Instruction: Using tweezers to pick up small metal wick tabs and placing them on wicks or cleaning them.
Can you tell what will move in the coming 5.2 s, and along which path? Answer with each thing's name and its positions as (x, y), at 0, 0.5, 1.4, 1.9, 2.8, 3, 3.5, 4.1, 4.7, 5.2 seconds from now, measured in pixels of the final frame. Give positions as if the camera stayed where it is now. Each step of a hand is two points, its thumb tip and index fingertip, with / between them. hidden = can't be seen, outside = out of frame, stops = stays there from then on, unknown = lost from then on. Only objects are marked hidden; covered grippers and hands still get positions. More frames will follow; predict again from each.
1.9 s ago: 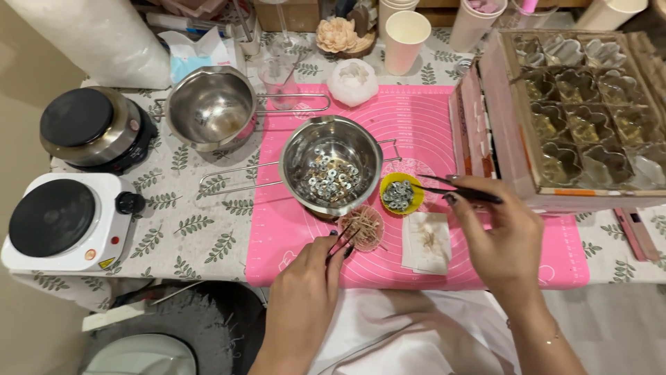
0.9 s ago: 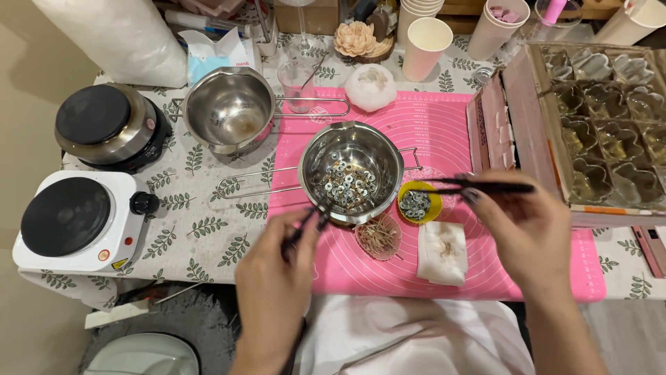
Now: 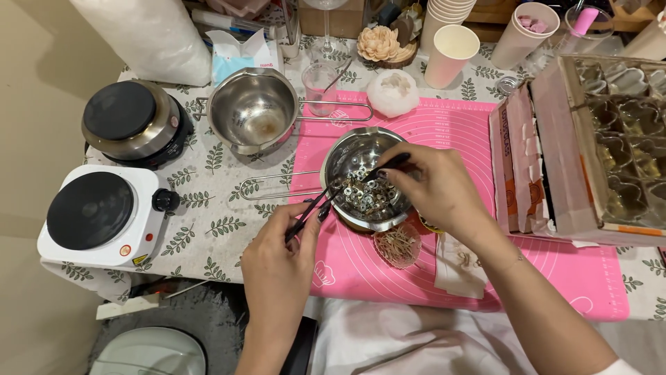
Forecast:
black tweezers: (387, 166) (380, 167) (413, 154) (434, 169) (439, 173) (437, 174) (425, 203) (423, 204) (520, 227) (515, 260)
dark pointed tweezers: (312, 209) (313, 212) (329, 203) (353, 198) (357, 195) (355, 198) (357, 202) (359, 205) (372, 221) (400, 255)
left hand: (315, 217)/(304, 211) (315, 218)/(304, 213) (334, 207)/(323, 201) (355, 200)/(346, 194) (360, 197)/(351, 194) (358, 199)/(349, 198) (360, 202)/(349, 203) (362, 204)/(353, 205) (375, 222)/(366, 220) (402, 260)/(393, 257)
right hand: (388, 175)/(384, 161) (381, 177)/(378, 163) (412, 162)/(411, 152) (433, 176)/(434, 163) (438, 178)/(441, 168) (438, 179)/(440, 167) (426, 214)/(430, 200) (425, 216)/(425, 202) (523, 236)/(531, 224) (520, 264)/(517, 256)

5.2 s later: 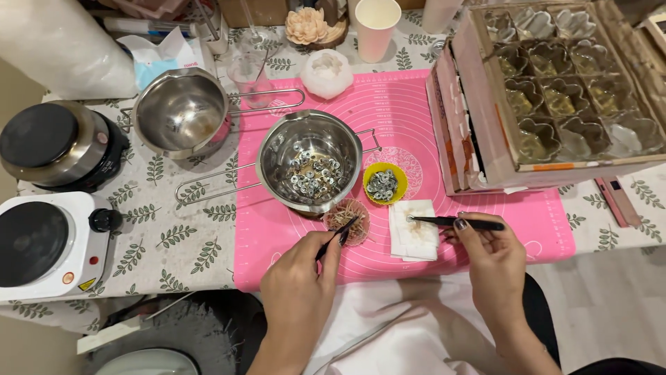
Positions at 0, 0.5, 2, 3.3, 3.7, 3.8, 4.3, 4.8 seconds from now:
black tweezers: (458, 222) (450, 237) (454, 234) (457, 229) (449, 234) (445, 234) (450, 234) (391, 219)
dark pointed tweezers: (336, 237) (331, 235) (332, 234) (326, 236) (328, 236) (328, 237) (325, 236) (313, 242)
left hand: (338, 243)/(330, 241) (332, 239)/(323, 238) (334, 248)/(322, 234) (326, 248)/(315, 237) (327, 248)/(316, 235) (328, 249)/(316, 236) (326, 248)/(315, 236) (319, 247)/(307, 236)
right hand: (462, 225)/(460, 218) (449, 245)/(453, 230) (457, 239)/(458, 229) (457, 234)/(458, 225) (450, 240)/(453, 229) (447, 242)/(447, 230) (450, 240)/(453, 229) (392, 228)/(389, 214)

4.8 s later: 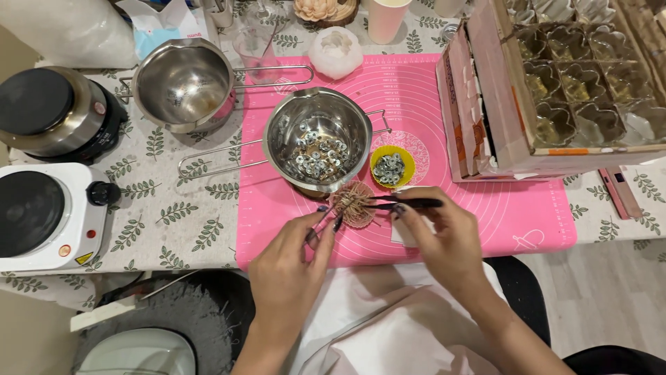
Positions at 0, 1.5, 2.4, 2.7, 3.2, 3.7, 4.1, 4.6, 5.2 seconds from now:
black tweezers: (404, 203) (404, 176) (330, 128) (328, 129) (332, 131) (390, 122) (387, 184) (392, 192) (377, 179)
dark pointed tweezers: (325, 222) (267, 205) (256, 188) (258, 190) (259, 192) (266, 192) (292, 227) (323, 227) (320, 222)
left hand: (331, 228)/(319, 216) (273, 214)/(257, 197) (260, 198)/(246, 183) (262, 200)/(250, 186) (264, 200)/(250, 187) (270, 202)/(258, 187) (297, 229)/(285, 214) (328, 232)/(317, 223) (321, 228)/(311, 218)
right hand: (404, 212)/(401, 197) (400, 185)/(400, 168) (333, 133)/(328, 120) (329, 137)/(325, 125) (332, 138)/(329, 125) (393, 131)/(390, 115) (395, 192)/(389, 180) (394, 201)/(392, 187) (380, 186)/(377, 172)

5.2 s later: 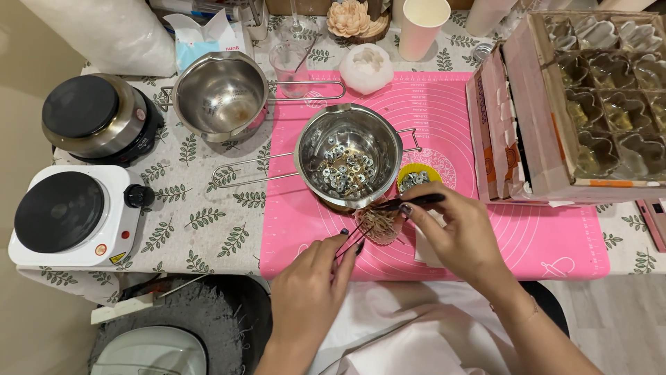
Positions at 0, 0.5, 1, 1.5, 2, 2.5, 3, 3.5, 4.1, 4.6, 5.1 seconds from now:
black tweezers: (408, 203) (401, 194) (404, 193) (409, 194) (408, 198) (427, 203) (428, 205) (430, 204) (427, 206) (437, 206) (438, 207)
right hand: (411, 210)/(408, 196) (404, 201)/(402, 193) (408, 198)/(407, 187) (411, 199)/(409, 189) (410, 204)/(409, 194) (429, 205)/(432, 197) (433, 208)/(435, 199) (436, 207)/(438, 199) (432, 208)/(433, 199) (441, 207)/(443, 200) (445, 209)/(444, 200)

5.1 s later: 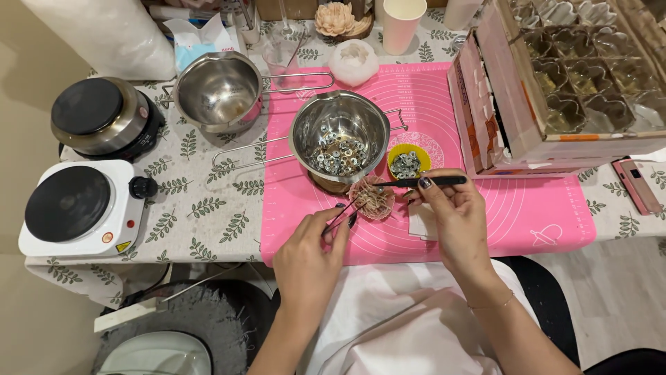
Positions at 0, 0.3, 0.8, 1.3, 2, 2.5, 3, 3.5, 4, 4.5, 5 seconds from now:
black tweezers: (420, 182) (415, 189) (415, 193) (419, 190) (422, 187) (426, 196) (420, 196) (451, 169) (393, 110) (336, 107) (353, 101)
dark pointed tweezers: (339, 218) (339, 220) (340, 223) (348, 221) (357, 218) (342, 219) (334, 216) (334, 220) (284, 195) (280, 195) (280, 192)
left hand: (346, 225)/(339, 213) (345, 225)/(336, 214) (345, 228)/(336, 216) (349, 229)/(343, 217) (357, 224)/(353, 215) (344, 223)/(338, 214) (337, 220)/(332, 211) (340, 223)/(334, 210) (288, 205)/(277, 196) (284, 199)/(272, 192) (284, 196)/(273, 189)
right hand: (427, 183)/(426, 176) (422, 190)/(419, 185) (420, 193)/(417, 188) (430, 190)/(426, 184) (431, 189)/(429, 182) (427, 202)/(426, 191) (422, 201)/(420, 193) (454, 178)/(456, 166) (395, 123)/(394, 105) (339, 116)/(334, 104) (353, 109)/(348, 97)

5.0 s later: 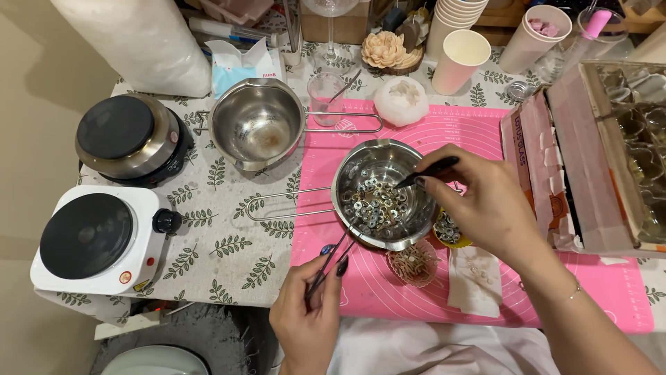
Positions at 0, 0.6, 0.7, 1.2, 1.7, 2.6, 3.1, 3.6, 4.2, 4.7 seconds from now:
black tweezers: (428, 173) (498, 257) (493, 265) (484, 270) (541, 298) (542, 293) (538, 290) (559, 286) (486, 269) (548, 310)
dark pointed tweezers: (330, 261) (409, 284) (407, 284) (400, 286) (458, 313) (483, 303) (479, 302) (474, 301) (416, 306) (428, 312)
small metal wick tab: hidden (432, 257) (432, 260) (427, 259) (494, 289) stops
left hand: (334, 267)/(323, 258) (396, 297)/(404, 304) (399, 297)/(406, 303) (400, 294)/(401, 299) (456, 323)/(442, 312) (474, 323)/(467, 312) (472, 320)/(464, 313) (466, 316)/(458, 309) (417, 313)/(407, 301) (431, 316)/(420, 306)
right hand: (426, 182)/(421, 167) (499, 270)/(500, 252) (491, 277)/(493, 259) (485, 281)/(484, 264) (544, 308)/(542, 288) (545, 302)/(543, 285) (539, 299)/(537, 283) (557, 295)/(559, 279) (491, 282)/(485, 261) (553, 321)/(550, 303)

